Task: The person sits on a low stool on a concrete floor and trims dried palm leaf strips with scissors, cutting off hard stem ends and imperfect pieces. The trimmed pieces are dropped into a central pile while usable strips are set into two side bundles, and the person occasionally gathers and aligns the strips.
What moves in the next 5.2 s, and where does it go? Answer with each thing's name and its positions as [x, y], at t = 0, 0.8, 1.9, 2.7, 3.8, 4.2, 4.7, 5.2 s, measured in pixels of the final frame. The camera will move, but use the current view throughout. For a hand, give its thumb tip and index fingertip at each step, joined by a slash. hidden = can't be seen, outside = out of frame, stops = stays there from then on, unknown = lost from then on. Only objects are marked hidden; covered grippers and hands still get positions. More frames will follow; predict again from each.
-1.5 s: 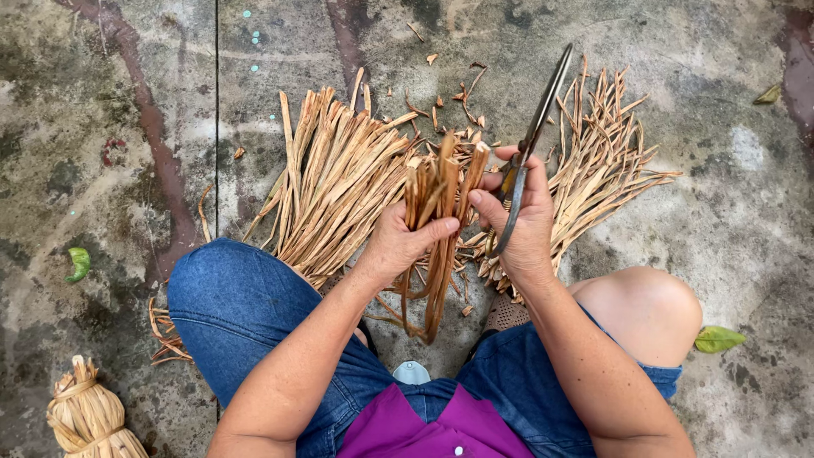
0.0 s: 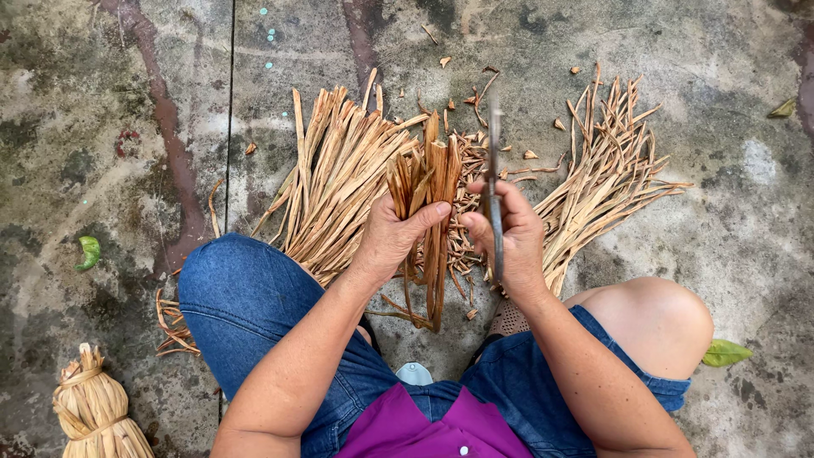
large metal scissors: [493, 184] [531, 176] [464, 211] [527, 172] [555, 158] [531, 171] [456, 211] [452, 206]
bunch of dried palm strips: [426, 210] [438, 224] [423, 217] [442, 238] [423, 223] [431, 232] [406, 217] [410, 218]
left hand: [443, 208]/[442, 203] [454, 221]/[458, 213] [438, 204]/[438, 209] [468, 250]/[465, 207] [437, 195]/[432, 195] [456, 216]/[452, 194] [427, 196]/[428, 195] [424, 190]/[426, 188]
right hand: [461, 217]/[473, 187] [477, 205]/[500, 174] [439, 238]/[456, 197] [485, 201]/[498, 169] [505, 190]/[516, 160] [476, 202]/[497, 170] [429, 241]/[459, 190] [429, 238]/[446, 207]

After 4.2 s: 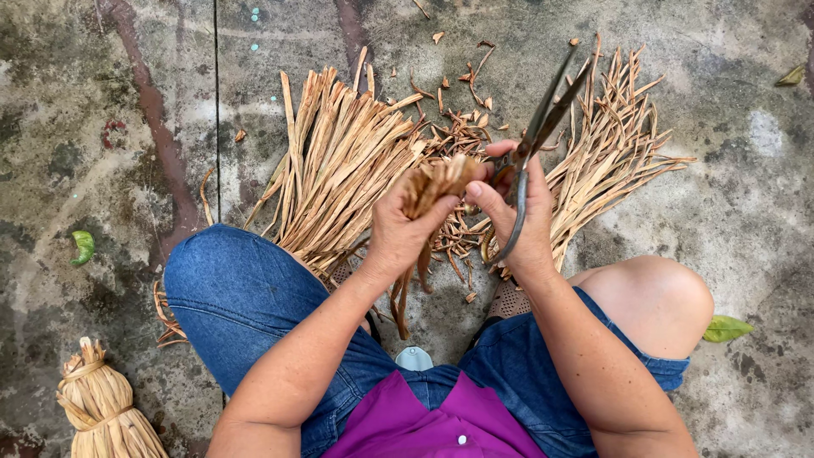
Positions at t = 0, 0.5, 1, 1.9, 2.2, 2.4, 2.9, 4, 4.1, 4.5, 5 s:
large metal scissors: [527, 150] [451, 195] [447, 189] [455, 150] [567, 127] [590, 145] [464, 242] [461, 204] [460, 201] [453, 195] [466, 184]
bunch of dried palm strips: [426, 216] [401, 202] [404, 203] [443, 192] [537, 153] [554, 187] [364, 152] [367, 123] [372, 125] [375, 127] [376, 133]
left hand: [451, 199]/[447, 177] [421, 180]/[422, 179] [418, 173]/[420, 172] [477, 183]/[465, 149] [450, 160]/[466, 200] [432, 168]/[489, 184] [328, 66]/[342, 46] [390, 135]/[407, 133] [396, 140]/[408, 135] [394, 138]/[396, 125] [395, 141]/[409, 134]
right hand: [471, 185]/[492, 150] [424, 226]/[454, 172] [425, 223]/[441, 191] [428, 227]/[425, 197] [501, 165]/[539, 120] [508, 196]/[547, 148] [448, 271]/[438, 245] [452, 246]/[464, 192] [450, 242]/[463, 189] [448, 237]/[462, 188] [453, 222]/[465, 187]

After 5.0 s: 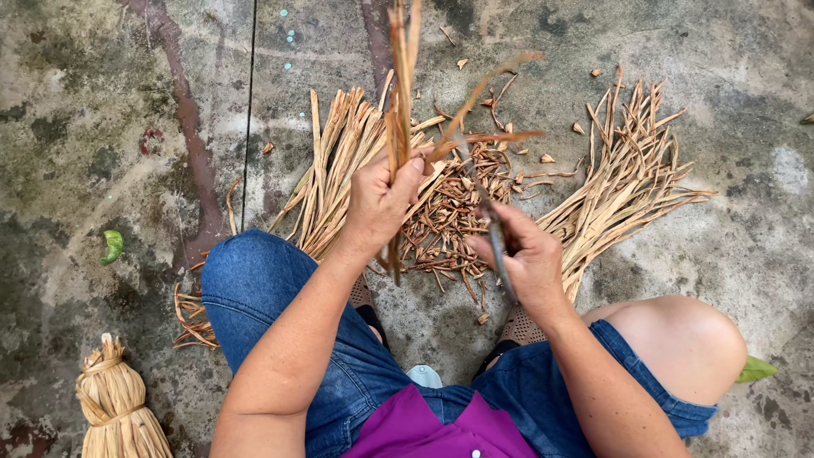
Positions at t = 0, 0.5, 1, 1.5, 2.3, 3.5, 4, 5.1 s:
large metal scissors: [485, 206] [496, 212] [533, 189] [522, 198] [491, 216] [532, 186] [504, 200] [497, 179]
bunch of dried palm strips: [399, 153] [372, 159] [383, 159] [412, 163] [423, 162] [384, 201] [362, 190] [340, 170]
left hand: [417, 161]/[431, 155] [383, 148]/[402, 147] [400, 167]/[413, 162] [429, 187]/[437, 172] [425, 194]/[430, 181] [385, 228]/[415, 204] [350, 216]/[389, 195] [335, 199]/[370, 177]
right hand: [469, 243]/[483, 209] [478, 233]/[477, 212] [502, 214]/[509, 197] [491, 227]/[505, 205] [469, 245]/[481, 221] [539, 211]/[505, 188] [500, 217]/[477, 214] [462, 208]/[470, 190]

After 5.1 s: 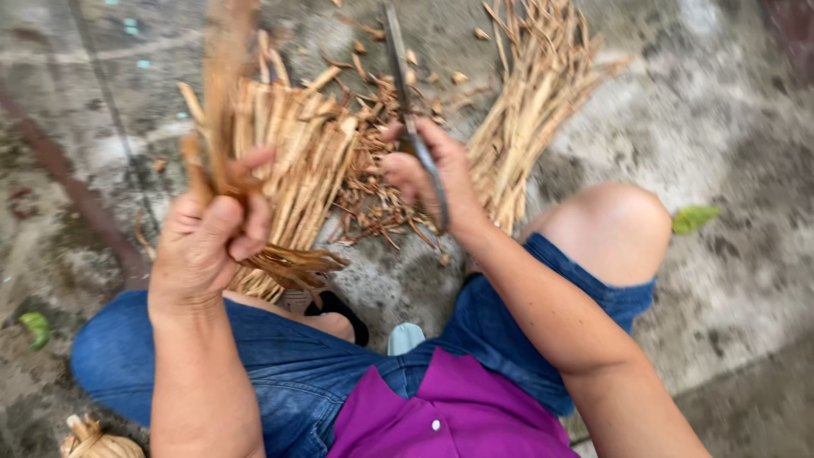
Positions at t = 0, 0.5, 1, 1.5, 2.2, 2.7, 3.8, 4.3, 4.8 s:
large metal scissors: [408, 121] [340, 200] [563, 126] hidden hidden hidden [631, 5] [438, 95] [384, 135]
bunch of dried palm strips: [226, 172] [264, 155] [485, 175] [516, 150] hidden hidden hidden hidden hidden
bunch of broad dried palm strips: hidden hidden hidden hidden hidden hidden [182, 143] [398, 118] [369, 162]
left hand: [233, 206]/[268, 166] [290, 157]/[294, 132] [469, 265]/[465, 217] [539, 156]/[519, 118] [518, 205]/[492, 166] [327, 196]/[301, 185] [194, 113]/[198, 119] [415, 191]/[411, 186] [391, 151]/[391, 129]
right hand: [383, 163]/[387, 141] [320, 244]/[326, 191] [504, 115]/[511, 102] [605, 115]/[604, 123] [456, 349]/[463, 340] [464, 354]/[470, 343] outside [396, 122]/[396, 83] [376, 190]/[380, 141]

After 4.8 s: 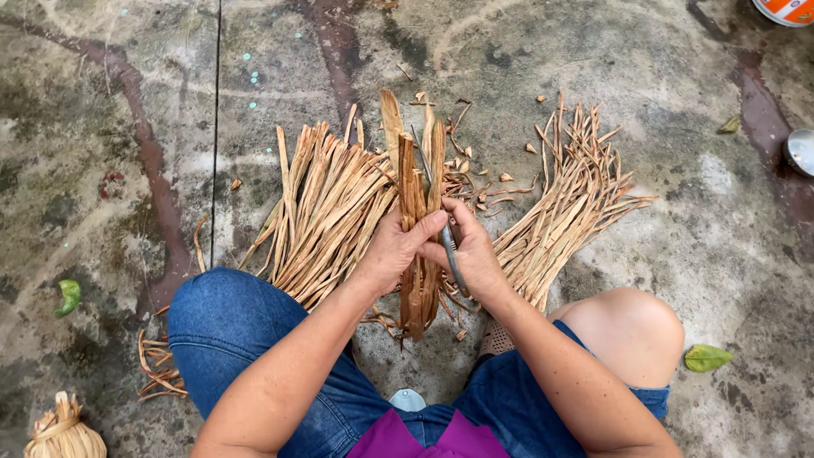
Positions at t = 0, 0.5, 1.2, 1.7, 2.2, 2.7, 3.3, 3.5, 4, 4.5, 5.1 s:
large metal scissors: [436, 204] [491, 172] [479, 203] [476, 212] [474, 210] [520, 176] [495, 185] [464, 215] [462, 204] [479, 201] [503, 186]
bunch of broad dried palm strips: [417, 223] [397, 217] [405, 227] [366, 212] [368, 216] [425, 219] [405, 235] [399, 229] [400, 231] [414, 240] [417, 237]
left hand: [440, 218]/[442, 200] [418, 214]/[428, 190] [431, 226]/[436, 211] [396, 205]/[398, 191] [401, 213]/[402, 200] [440, 236]/[440, 221] [425, 220]/[433, 211] [416, 211]/[423, 200] [421, 213]/[430, 205] [443, 228]/[450, 225] [433, 224]/[453, 218]
right hand: [416, 248]/[430, 208] [462, 201]/[475, 170] [447, 223]/[461, 190] [452, 247]/[460, 187] [458, 242]/[459, 224] [472, 209]/[499, 176] [461, 213]/[478, 176] [435, 238]/[451, 196] [441, 228]/[443, 210] [443, 227]/[461, 195] [463, 216]/[475, 183]

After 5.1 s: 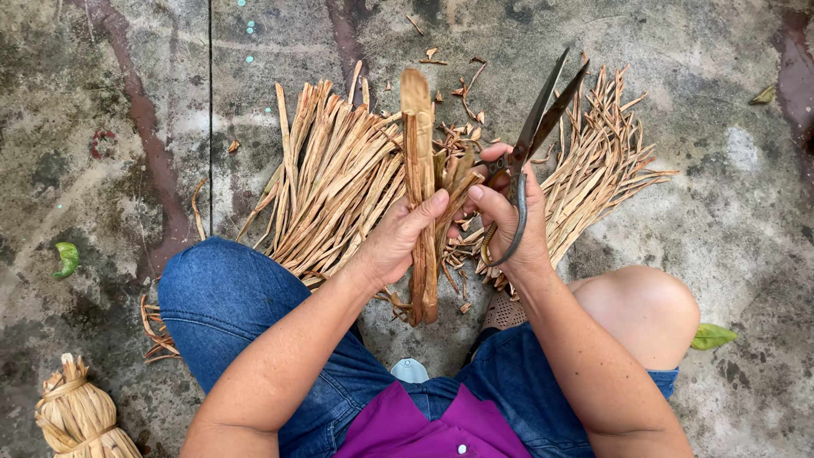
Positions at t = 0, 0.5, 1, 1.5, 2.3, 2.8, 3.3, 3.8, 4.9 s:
large metal scissors: [519, 158] [543, 156] [464, 198] [452, 192] [488, 177] [490, 179] [521, 158] [524, 167] [512, 163]
bunch of broad dried palm strips: [425, 210] [403, 199] [404, 201] [406, 203] [432, 208] [437, 210] [418, 205] [425, 205] [448, 200]
left hand: [442, 197]/[463, 191] [428, 187]/[426, 191] [429, 184]/[425, 173] [429, 186]/[431, 181] [452, 228]/[458, 204] [451, 226]/[462, 185] [446, 200]/[458, 188] [452, 207]/[457, 195] [471, 227]/[454, 190]
right hand: [474, 189]/[488, 153] [488, 181]/[510, 152] [431, 219]/[449, 173] [425, 221]/[441, 189] [448, 199]/[474, 162] [453, 199]/[482, 162] [476, 189]/[497, 153] [477, 190]/[501, 157] [466, 188]/[492, 155]

